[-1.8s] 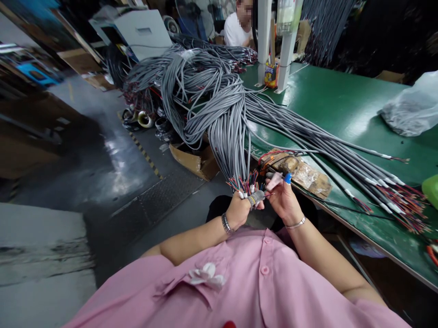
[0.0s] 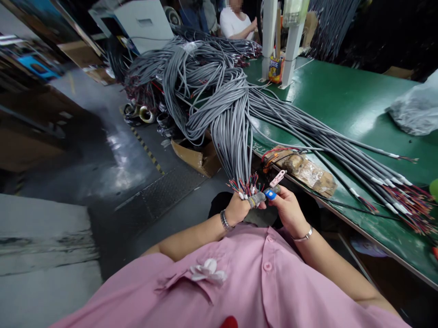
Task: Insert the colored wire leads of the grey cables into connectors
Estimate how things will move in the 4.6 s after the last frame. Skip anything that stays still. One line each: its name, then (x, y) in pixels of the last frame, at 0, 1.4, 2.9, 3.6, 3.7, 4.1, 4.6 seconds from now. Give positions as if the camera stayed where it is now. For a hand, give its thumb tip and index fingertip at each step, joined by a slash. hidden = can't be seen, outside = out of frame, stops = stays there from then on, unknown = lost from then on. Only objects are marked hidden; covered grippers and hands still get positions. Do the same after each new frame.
right hand: (268, 193)/(269, 196) (268, 190)/(266, 193) (287, 177)/(278, 183) (294, 174)/(275, 180) (291, 175)/(276, 180) (285, 175)/(277, 181) (284, 177)/(277, 178)

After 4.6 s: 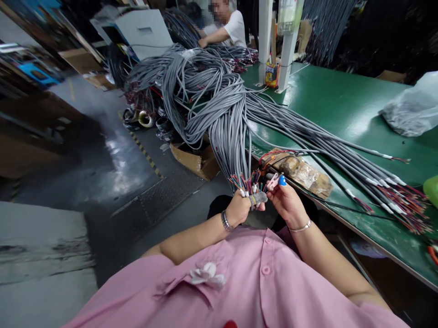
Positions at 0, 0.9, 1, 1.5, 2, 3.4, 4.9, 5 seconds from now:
bundle of grey cables: (230, 137) (230, 137) (229, 137) (230, 136) (229, 137) (213, 151) (219, 144) (220, 143)
left hand: (266, 194)/(265, 203) (262, 194)/(261, 202) (262, 193)/(262, 200) (265, 193)/(264, 202) (260, 200)/(262, 198) (229, 217)/(232, 212) (231, 195)/(239, 195) (241, 198)/(247, 192)
right hand: (280, 179)/(273, 180) (283, 178)/(274, 180) (284, 178)/(274, 181) (283, 176)/(276, 178) (291, 183)/(275, 186) (290, 222)/(288, 212) (262, 210)/(258, 205) (258, 212)/(253, 208)

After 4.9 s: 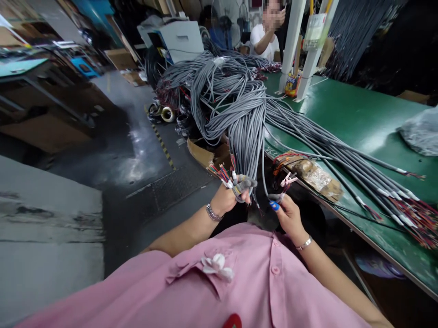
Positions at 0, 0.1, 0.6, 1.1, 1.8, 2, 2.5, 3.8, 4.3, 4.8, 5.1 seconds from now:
bundle of grey cables: (246, 138) (246, 138) (249, 137) (252, 137) (251, 135) (251, 136) (258, 139) (257, 140) (274, 138) (274, 135) (267, 136)
red-handled scissors: outside outside outside outside outside outside outside outside outside (435, 282) outside
left hand: (250, 184)/(255, 186) (259, 187)/(263, 185) (272, 193)/(269, 200) (275, 201)/(269, 206) (271, 192)/(269, 199) (273, 204)/(270, 208) (281, 220)/(283, 217) (280, 224)/(286, 219) (291, 222)/(295, 224) (291, 219)/(290, 214) (298, 219)/(292, 216)
right hand: (274, 204)/(270, 199) (269, 205)/(265, 201) (267, 208)/(265, 206) (275, 194)/(276, 196) (277, 194)/(277, 195) (288, 195)/(288, 197) (319, 217)/(309, 218) (308, 225)/(304, 223) (312, 222)/(308, 222) outside outside

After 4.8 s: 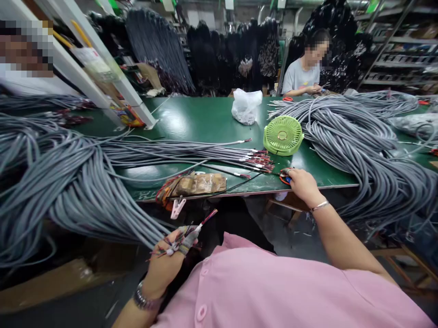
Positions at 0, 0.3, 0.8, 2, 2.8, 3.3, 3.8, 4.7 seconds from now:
bundle of grey cables: (92, 190) (75, 200) (73, 210) (82, 207) (82, 206) (58, 219) (26, 239) (52, 216)
red-handled scissors: (286, 179) (291, 189) (236, 237) (218, 242) (264, 192) hidden hidden (252, 179)
left hand: (195, 234)/(195, 230) (192, 232)/(193, 232) (192, 241)/(194, 232) (197, 243)/(201, 235) (189, 241)/(193, 233) (178, 236)/(180, 235) (159, 255)/(166, 245) (160, 249)/(164, 238)
right hand: (292, 178)/(286, 174) (288, 193)/(289, 185) (232, 231)/(227, 227) (220, 237)/(223, 236) (262, 190)/(263, 184) unknown

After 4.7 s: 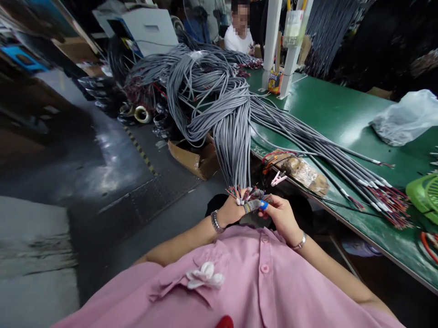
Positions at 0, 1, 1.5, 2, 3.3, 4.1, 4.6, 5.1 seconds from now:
bundle of grey cables: (233, 137) (235, 139) (238, 139) (239, 137) (239, 137) (242, 132) stops
left hand: (261, 206)/(262, 198) (262, 198)/(260, 200) (267, 210)/(260, 213) (259, 195)/(258, 204) (266, 200)/(260, 206) (268, 194)/(264, 200) (270, 192)/(267, 198) (272, 194)/(267, 200)
right hand: (261, 203)/(260, 206) (264, 203)/(266, 206) (267, 203)/(266, 203) (280, 193)/(280, 196) (267, 194)/(268, 198) (289, 177)/(275, 183) (287, 173)/(277, 179) (292, 172)/(277, 181)

